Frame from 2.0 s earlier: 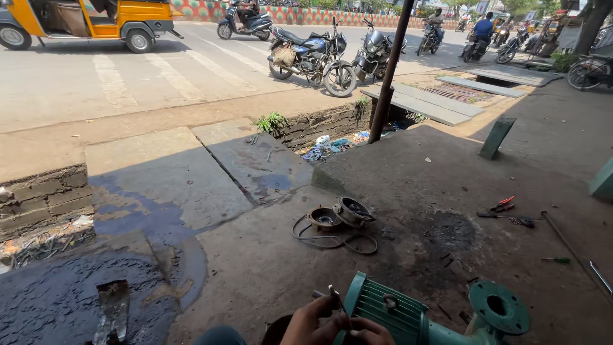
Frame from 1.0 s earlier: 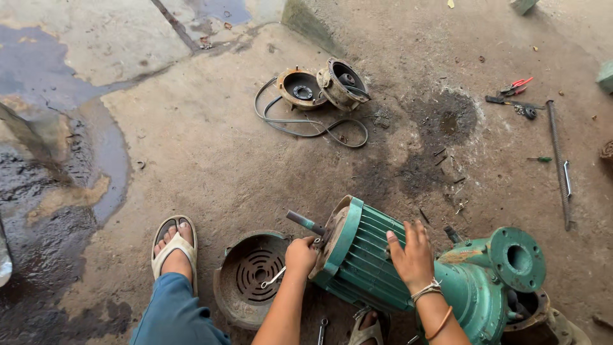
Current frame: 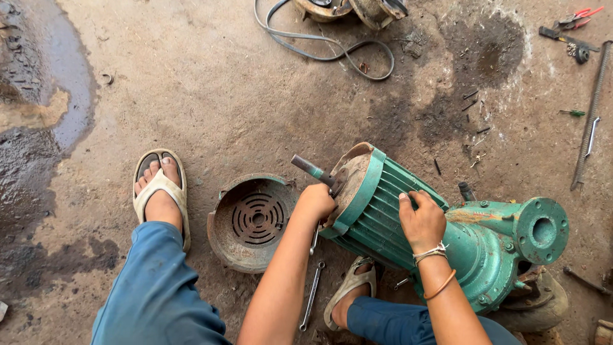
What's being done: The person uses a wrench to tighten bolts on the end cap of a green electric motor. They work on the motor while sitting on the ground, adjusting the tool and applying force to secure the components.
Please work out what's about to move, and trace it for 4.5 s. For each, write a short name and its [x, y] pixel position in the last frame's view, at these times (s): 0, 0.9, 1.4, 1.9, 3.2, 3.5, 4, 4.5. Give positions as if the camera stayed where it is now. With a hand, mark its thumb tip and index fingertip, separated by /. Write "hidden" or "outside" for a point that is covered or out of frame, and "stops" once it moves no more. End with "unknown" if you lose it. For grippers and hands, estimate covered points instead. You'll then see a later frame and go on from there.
silver ring wrench: [316, 233] [319, 221] [307, 239] [324, 200] [339, 193] [290, 208] [311, 211] [318, 206]
left hand: [326, 202]/[329, 201] [325, 201]/[330, 202] [326, 202]/[329, 192] [321, 207]/[329, 189] [343, 205]/[356, 188] [307, 202]/[311, 192] [320, 209]/[319, 197] [323, 207]/[323, 197]
right hand: [404, 195]/[413, 192] [406, 195]/[413, 191] [407, 195]/[413, 192] [410, 194]/[414, 191] [371, 191]/[360, 208] [403, 171]/[409, 169] [388, 180]/[402, 177] [385, 176]/[400, 175]

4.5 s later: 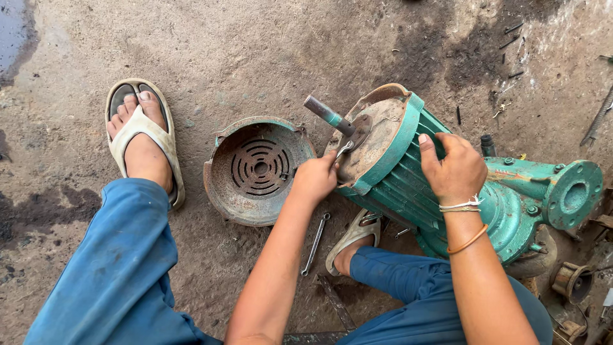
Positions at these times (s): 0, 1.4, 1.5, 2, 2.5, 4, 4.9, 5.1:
silver ring wrench: [330, 163] [336, 102] [325, 106] [333, 107] [349, 107] [351, 117] [318, 154] [319, 157]
left hand: [337, 165]/[336, 152] [332, 116]/[333, 104] [327, 130]/[324, 122] [347, 140]/[337, 130] [347, 134]/[340, 125] [347, 135]/[340, 110] [330, 150]/[327, 142] [331, 152]/[328, 145]

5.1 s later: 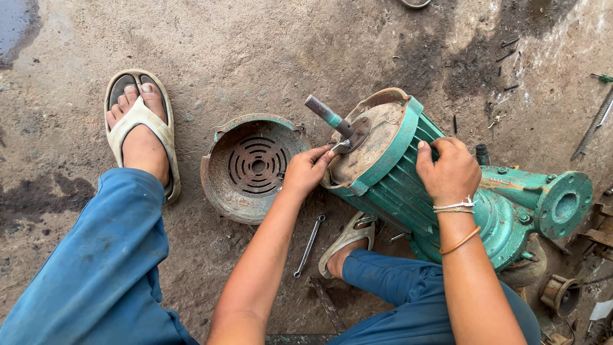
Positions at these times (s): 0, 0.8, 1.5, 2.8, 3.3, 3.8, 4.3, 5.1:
silver ring wrench: [321, 158] [321, 160] [336, 142] [322, 140] [365, 144] [381, 87] [361, 84] [338, 115]
left hand: [333, 153]/[330, 146] [333, 160]/[334, 148] [337, 146]/[337, 145] [330, 133]/[328, 131] [365, 150]/[373, 133] [387, 96]/[387, 81] [355, 103]/[355, 97] [344, 124]/[332, 127]

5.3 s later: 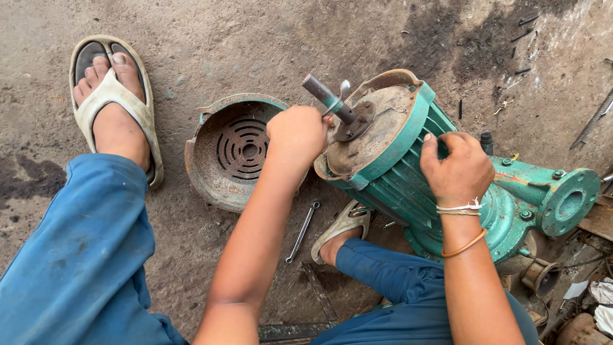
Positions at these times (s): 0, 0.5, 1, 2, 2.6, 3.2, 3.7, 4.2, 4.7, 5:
silver ring wrench: [333, 107] [329, 143] [327, 164] [372, 60] [343, 108] [342, 111] [335, 112] [338, 107] [341, 100] [339, 97]
left hand: [334, 119]/[317, 128] [343, 141]/[343, 134] [333, 166]/[338, 148] [362, 69]/[366, 61] [341, 123]/[338, 113] [338, 126]/[332, 115] [340, 120]/[328, 128] [349, 117]/[344, 118] [343, 115]/[340, 98] [345, 111]/[343, 96]
right hand: [430, 136]/[442, 139] [429, 135]/[442, 137] [432, 136]/[442, 137] [425, 131]/[437, 135] [423, 133]/[436, 144] [423, 141]/[433, 153] [425, 140]/[435, 152] [424, 132]/[430, 142] [423, 136]/[429, 146] [417, 136]/[424, 144]

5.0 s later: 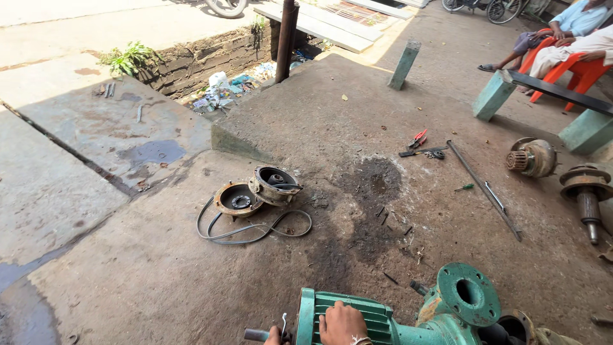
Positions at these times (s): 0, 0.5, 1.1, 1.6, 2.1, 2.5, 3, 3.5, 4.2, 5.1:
silver ring wrench: [284, 327] [283, 329] outside outside outside outside outside [281, 301] [291, 308] [266, 325]
left hand: [294, 334]/[287, 324] [295, 329]/[290, 324] [262, 342]/[274, 343] outside outside/[274, 342] outside outside [290, 298]/[284, 309] [294, 326]/[291, 326] [279, 334]/[276, 333]

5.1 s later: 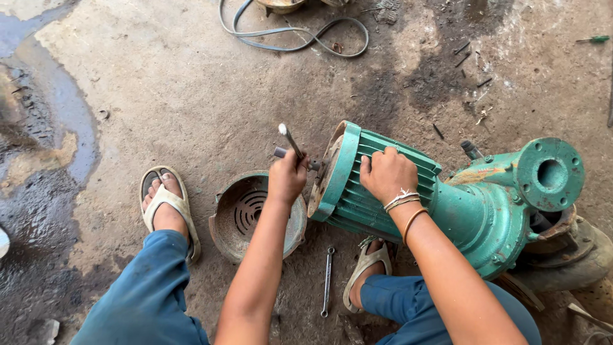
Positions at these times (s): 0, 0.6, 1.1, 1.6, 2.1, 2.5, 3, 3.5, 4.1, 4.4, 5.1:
silver ring wrench: [294, 146] [296, 196] [301, 167] [300, 130] [296, 189] [303, 191] [305, 180] [306, 182] [299, 185] [301, 185] [299, 158]
left hand: [307, 158]/[304, 156] [311, 184]/[307, 183] [312, 170]/[307, 162] [312, 146]/[301, 136] [310, 177]/[302, 183] [313, 179]/[308, 179] [316, 173]/[310, 172] [315, 172]/[310, 170] [312, 174]/[306, 176] [312, 174]/[307, 176] [315, 165]/[306, 160]

